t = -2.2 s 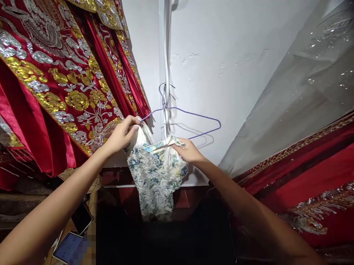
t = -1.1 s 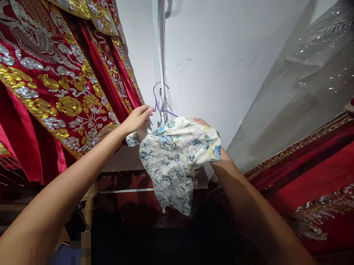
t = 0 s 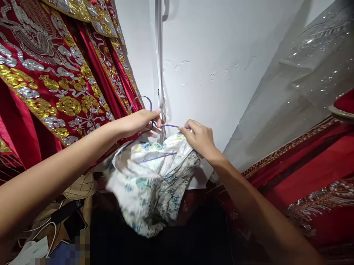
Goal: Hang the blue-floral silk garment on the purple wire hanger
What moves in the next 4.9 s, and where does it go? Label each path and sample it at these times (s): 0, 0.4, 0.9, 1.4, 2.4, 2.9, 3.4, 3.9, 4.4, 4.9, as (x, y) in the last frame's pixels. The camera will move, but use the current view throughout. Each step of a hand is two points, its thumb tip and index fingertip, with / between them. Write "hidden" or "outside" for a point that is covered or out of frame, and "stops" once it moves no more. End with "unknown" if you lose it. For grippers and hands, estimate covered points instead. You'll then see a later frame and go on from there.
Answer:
blue-floral silk garment: (154, 180) (167, 162) (156, 157) (156, 171) (161, 162) (159, 163) (168, 158) (163, 158) (162, 158) (166, 157)
purple wire hanger: (158, 134) (165, 113) (156, 116) (155, 122) (167, 115) (160, 123) stops
left hand: (166, 109)/(162, 128) (150, 109)/(148, 115) (141, 108)/(140, 113) (135, 119)/(136, 123) (151, 109)/(149, 113) (138, 129)/(143, 124) (136, 134)/(147, 126) (157, 184)/(153, 175) (162, 188)/(163, 183) (165, 186)/(164, 189)
right hand: (179, 128)/(183, 132) (188, 108)/(194, 118) (179, 113)/(186, 124) (181, 116)/(185, 126) (191, 114)/(194, 124) (179, 144)/(179, 135) (165, 160)/(163, 169) (161, 181)/(163, 197) (160, 183)/(157, 198) (163, 162)/(162, 176)

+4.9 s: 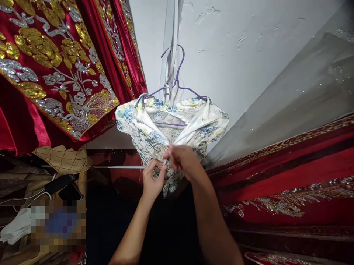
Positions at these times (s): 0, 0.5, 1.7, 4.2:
blue-floral silk garment: (170, 138) (168, 136) (179, 138) (170, 176)
left hand: (165, 167)/(163, 170) (166, 152)/(165, 147) (116, 107)/(120, 111) (162, 146)/(169, 133)
right hand: (168, 143)/(165, 157) (172, 98)/(168, 116) (165, 159)/(157, 174) unknown

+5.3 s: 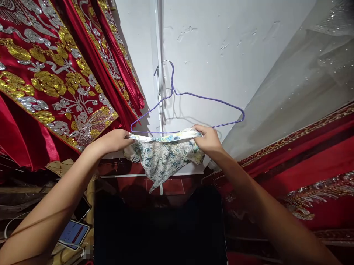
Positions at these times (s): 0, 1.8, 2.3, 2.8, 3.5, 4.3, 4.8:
blue-floral silk garment: (164, 155) (152, 201) (131, 164) (170, 147) (165, 152) (147, 149) (165, 143)
purple wire hanger: (178, 107) (143, 144) (99, 129) (160, 93) (156, 109) stops
left hand: (135, 140)/(128, 144) (159, 134)/(157, 137) (107, 116)/(106, 120) (156, 81)/(155, 78) (130, 125)/(117, 117) (131, 141)/(134, 137) (164, 174)/(165, 164)
right hand: (197, 138)/(188, 135) (156, 200)/(152, 178) (171, 129)/(168, 136) (226, 88)/(213, 95) unknown

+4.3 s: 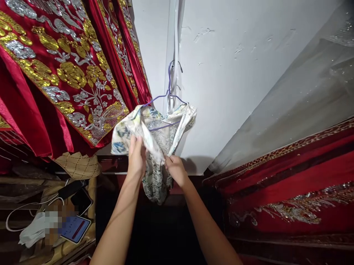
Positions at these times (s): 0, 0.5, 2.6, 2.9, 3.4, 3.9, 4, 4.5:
blue-floral silk garment: (156, 147) (174, 142) (166, 135) (175, 150) (171, 173) (165, 163) (163, 163) (172, 159)
purple wire hanger: (167, 107) (167, 107) (167, 107) (167, 107) (167, 107) (167, 107) (167, 107) (188, 110)
left hand: (143, 137)/(145, 134) (171, 173)/(172, 163) (112, 109)/(118, 113) (141, 146)/(140, 151) (178, 146)/(180, 137) (141, 156)/(138, 160) (136, 155)/(133, 160) (146, 130)/(145, 133)
right hand: (164, 155)/(166, 167) (170, 167)/(170, 187) (169, 140)/(165, 154) (174, 162)/(176, 177) (184, 138)/(163, 148) (181, 126)/(176, 118) (181, 132)/(175, 124) (196, 135)/(197, 138)

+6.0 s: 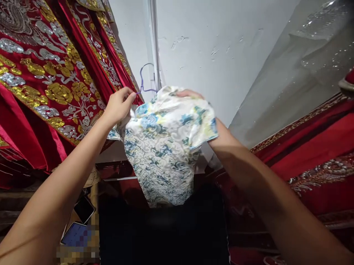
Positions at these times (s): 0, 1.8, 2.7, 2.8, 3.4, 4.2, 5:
blue-floral silk garment: (163, 144) (167, 143) (165, 153) (164, 153) (163, 142) (169, 144) (163, 143)
purple wire hanger: (149, 99) (172, 104) (157, 111) stops
left hand: (136, 96)/(136, 100) (152, 96)/(153, 97) (138, 108)/(136, 112) (135, 113)/(135, 110) (130, 122)/(135, 117) (165, 174)/(168, 170) (168, 175)/(170, 178)

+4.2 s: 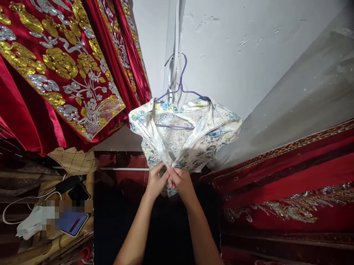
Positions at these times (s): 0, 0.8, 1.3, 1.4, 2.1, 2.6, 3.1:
blue-floral silk garment: (177, 140) (173, 138) (171, 137) (170, 136) (172, 152) (167, 180) (158, 163)
left hand: (170, 170)/(172, 167) (173, 173)/(174, 176) (176, 114)/(177, 114) (169, 110)/(169, 114) (141, 153)/(143, 154) (175, 153)/(180, 144) (137, 159)/(133, 164)
right hand: (166, 166)/(166, 180) (181, 107)/(177, 115) (177, 112)/(173, 125) (173, 126)/(170, 136) (172, 161)/(172, 173) (169, 165)/(163, 158) (174, 129)/(170, 123)

